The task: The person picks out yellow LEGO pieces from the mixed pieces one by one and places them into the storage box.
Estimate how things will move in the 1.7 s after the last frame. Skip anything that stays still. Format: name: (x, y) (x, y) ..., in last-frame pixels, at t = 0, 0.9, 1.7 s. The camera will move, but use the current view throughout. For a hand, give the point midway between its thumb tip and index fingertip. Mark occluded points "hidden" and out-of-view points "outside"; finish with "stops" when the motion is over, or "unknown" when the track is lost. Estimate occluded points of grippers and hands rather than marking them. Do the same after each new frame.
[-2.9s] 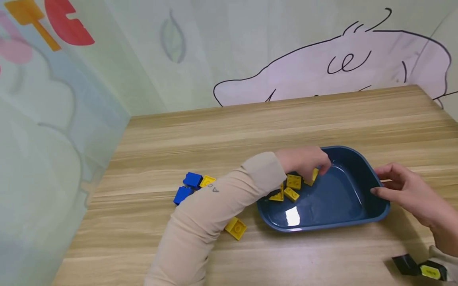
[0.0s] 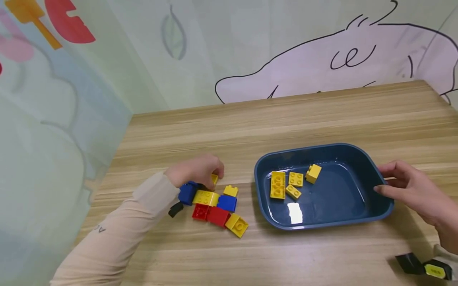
flat square yellow brick: (214, 179) (228, 166) (250, 154)
left hand: (210, 185) (224, 169) (245, 158)

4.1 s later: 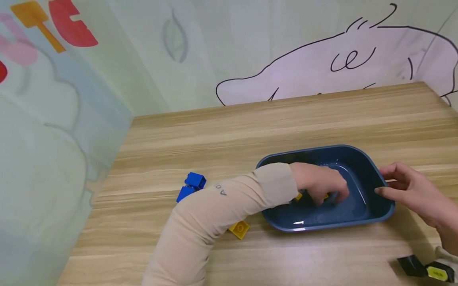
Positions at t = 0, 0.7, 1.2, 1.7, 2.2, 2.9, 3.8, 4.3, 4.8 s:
narrow yellow two-stud brick: (233, 196) (233, 196) (233, 196) (233, 196) (236, 191) (238, 188) (242, 176) (249, 166) (260, 169)
left hand: (319, 204) (306, 202) (276, 192) (248, 189) (235, 193) (235, 193) (238, 180) (246, 171) (256, 175)

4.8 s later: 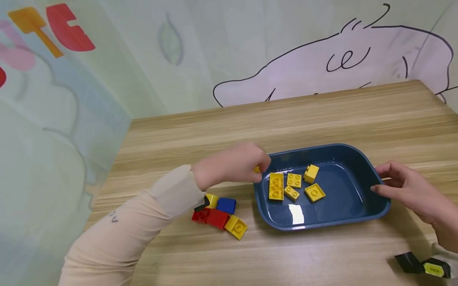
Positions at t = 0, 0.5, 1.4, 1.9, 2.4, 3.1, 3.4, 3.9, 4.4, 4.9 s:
narrow yellow two-stud brick: (258, 169) (273, 187) (283, 215) (280, 218) (280, 218) (278, 215) stops
left hand: (253, 175) (269, 193) (277, 221) (274, 223) (275, 224) (272, 221) (268, 214) (256, 200) (224, 201) (203, 201)

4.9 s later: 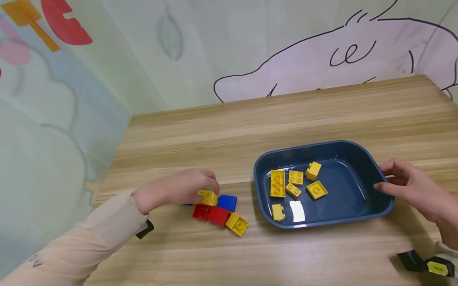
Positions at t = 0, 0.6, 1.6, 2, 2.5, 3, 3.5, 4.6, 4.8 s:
curved yellow brick: (208, 198) (207, 198) (208, 200) (209, 200) (211, 199) (211, 196) (213, 189) (256, 181) (277, 188)
left hand: (203, 199) (199, 202) (202, 201) (205, 206) (206, 204) (207, 200) (209, 191) (252, 182) (271, 188)

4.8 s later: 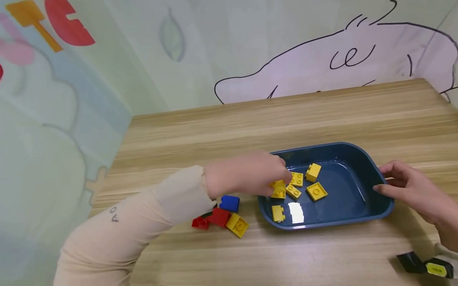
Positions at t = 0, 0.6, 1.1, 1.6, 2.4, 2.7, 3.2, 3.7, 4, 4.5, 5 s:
curved yellow brick: (278, 189) (303, 209) (310, 216) (309, 216) (303, 211) stops
square yellow brick: (238, 225) (238, 225) (238, 225) (238, 225) (238, 225) (238, 225) (238, 225) (238, 225) (241, 225) (242, 218) (235, 195)
left hand: (271, 188) (297, 213) (304, 219) (304, 220) (289, 217) (276, 211) (246, 213) (239, 226) (238, 227) (239, 221) (232, 197)

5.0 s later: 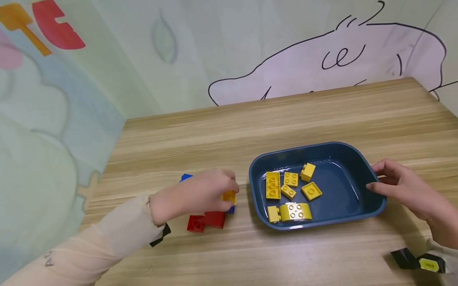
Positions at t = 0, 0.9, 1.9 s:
square yellow brick: (229, 197) (275, 189) (334, 215)
left hand: (228, 199) (271, 189) (329, 220)

